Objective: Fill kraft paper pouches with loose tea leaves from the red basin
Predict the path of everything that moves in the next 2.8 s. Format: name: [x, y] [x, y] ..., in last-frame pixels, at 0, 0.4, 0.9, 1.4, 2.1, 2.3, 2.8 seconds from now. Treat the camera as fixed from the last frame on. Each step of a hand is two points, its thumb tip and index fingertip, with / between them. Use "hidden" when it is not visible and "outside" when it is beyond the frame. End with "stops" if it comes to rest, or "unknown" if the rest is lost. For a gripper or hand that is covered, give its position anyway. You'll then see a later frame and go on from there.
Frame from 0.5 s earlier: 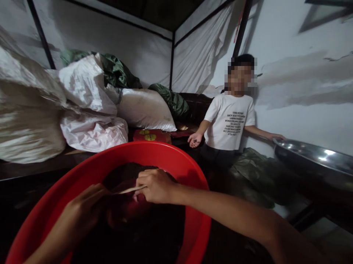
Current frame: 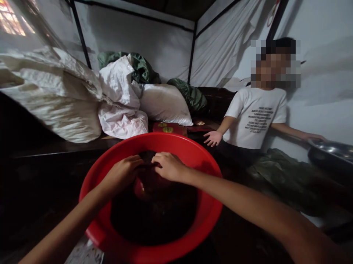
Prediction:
red kraft paper pouch: [149, 182] [150, 181] [148, 183] [154, 177] [155, 178] [156, 175] [154, 179]
left hand: [141, 166]/[145, 168] [143, 168]/[146, 170] [132, 167]/[138, 172] [131, 166]/[137, 167] [143, 166]/[147, 167] [149, 163]/[148, 162] [146, 165]/[150, 167]
right hand: [152, 168]/[153, 167] [158, 168]/[156, 169] [148, 168]/[146, 169] [170, 164]/[173, 167] [160, 164]/[156, 165] [168, 161]/[169, 162] [162, 163]/[157, 164]

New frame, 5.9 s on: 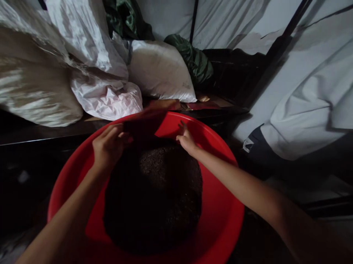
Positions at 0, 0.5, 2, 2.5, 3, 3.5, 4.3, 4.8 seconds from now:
red kraft paper pouch: [150, 126] [152, 138] [156, 136] [159, 141] [161, 146] [156, 141] [157, 146] [151, 143]
left hand: [126, 132]/[127, 134] [134, 136]/[133, 128] [148, 148]/[154, 132] [146, 143]/[151, 129] [147, 146]/[154, 133] [147, 144]/[151, 134] [155, 150]/[160, 137] [142, 144]/[144, 129]

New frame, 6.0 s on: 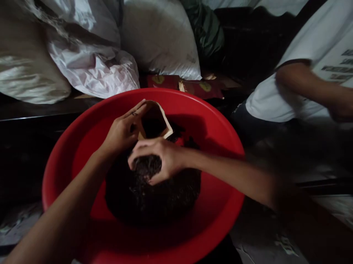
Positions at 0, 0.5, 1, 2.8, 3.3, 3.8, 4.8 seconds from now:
red kraft paper pouch: [154, 122] [151, 127] [152, 128] [146, 130] [139, 123] [146, 128] [150, 123]
left hand: [138, 128]/[149, 105] [135, 129]/[146, 103] [134, 130]/[146, 105] [129, 125]/[138, 100] [116, 112]/[118, 98] [129, 126]/[134, 94] [131, 126]/[140, 108]
right hand: [143, 178]/[129, 169] [166, 115]/[156, 115] [162, 145]/[163, 139] [173, 117]/[175, 123] unknown

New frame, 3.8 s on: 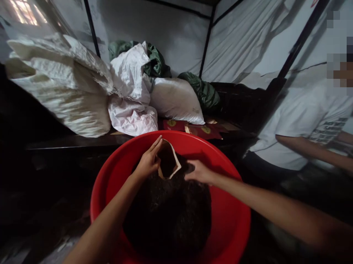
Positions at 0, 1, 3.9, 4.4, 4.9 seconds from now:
red kraft paper pouch: [168, 160] [170, 156] [164, 159] [163, 161] [164, 166]
left hand: [156, 158]/[164, 138] [156, 158]/[164, 146] [162, 190]/[158, 183] [170, 207]/[163, 188] unknown
right hand: [185, 179]/[181, 170] [188, 145]/[184, 148] [183, 169]/[180, 165] [182, 170]/[179, 167] [180, 172]/[179, 170]

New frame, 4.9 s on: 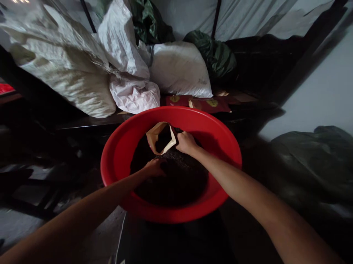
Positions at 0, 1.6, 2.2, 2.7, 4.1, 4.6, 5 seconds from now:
red kraft paper pouch: [162, 139] [167, 134] [169, 131] [169, 129] [175, 138] [170, 138] [168, 137]
right hand: [177, 143]/[177, 141] [179, 139]/[178, 136] [181, 137]/[179, 134] unknown

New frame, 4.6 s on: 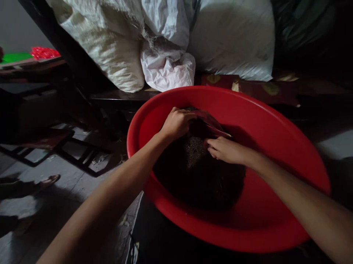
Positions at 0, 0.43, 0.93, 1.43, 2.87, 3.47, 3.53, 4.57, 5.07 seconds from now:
red kraft paper pouch: [207, 126] [203, 125] [207, 120] [212, 114] [203, 109] [216, 115] [217, 113] [216, 110] [214, 113]
left hand: [190, 120]/[196, 121] [189, 120]/[193, 121] [195, 116]/[199, 119] [199, 114]/[206, 116] [190, 104]/[194, 103] [199, 115]/[207, 118] [200, 116]/[208, 119] [202, 117]/[207, 120] [200, 116]/[205, 117]
right hand: [208, 148]/[207, 152] [210, 152]/[206, 157] [192, 158]/[194, 144] [196, 167]/[190, 158] [201, 143]/[210, 132] [204, 164]/[204, 159] [204, 166]/[204, 160] [250, 91]/[236, 93] unknown

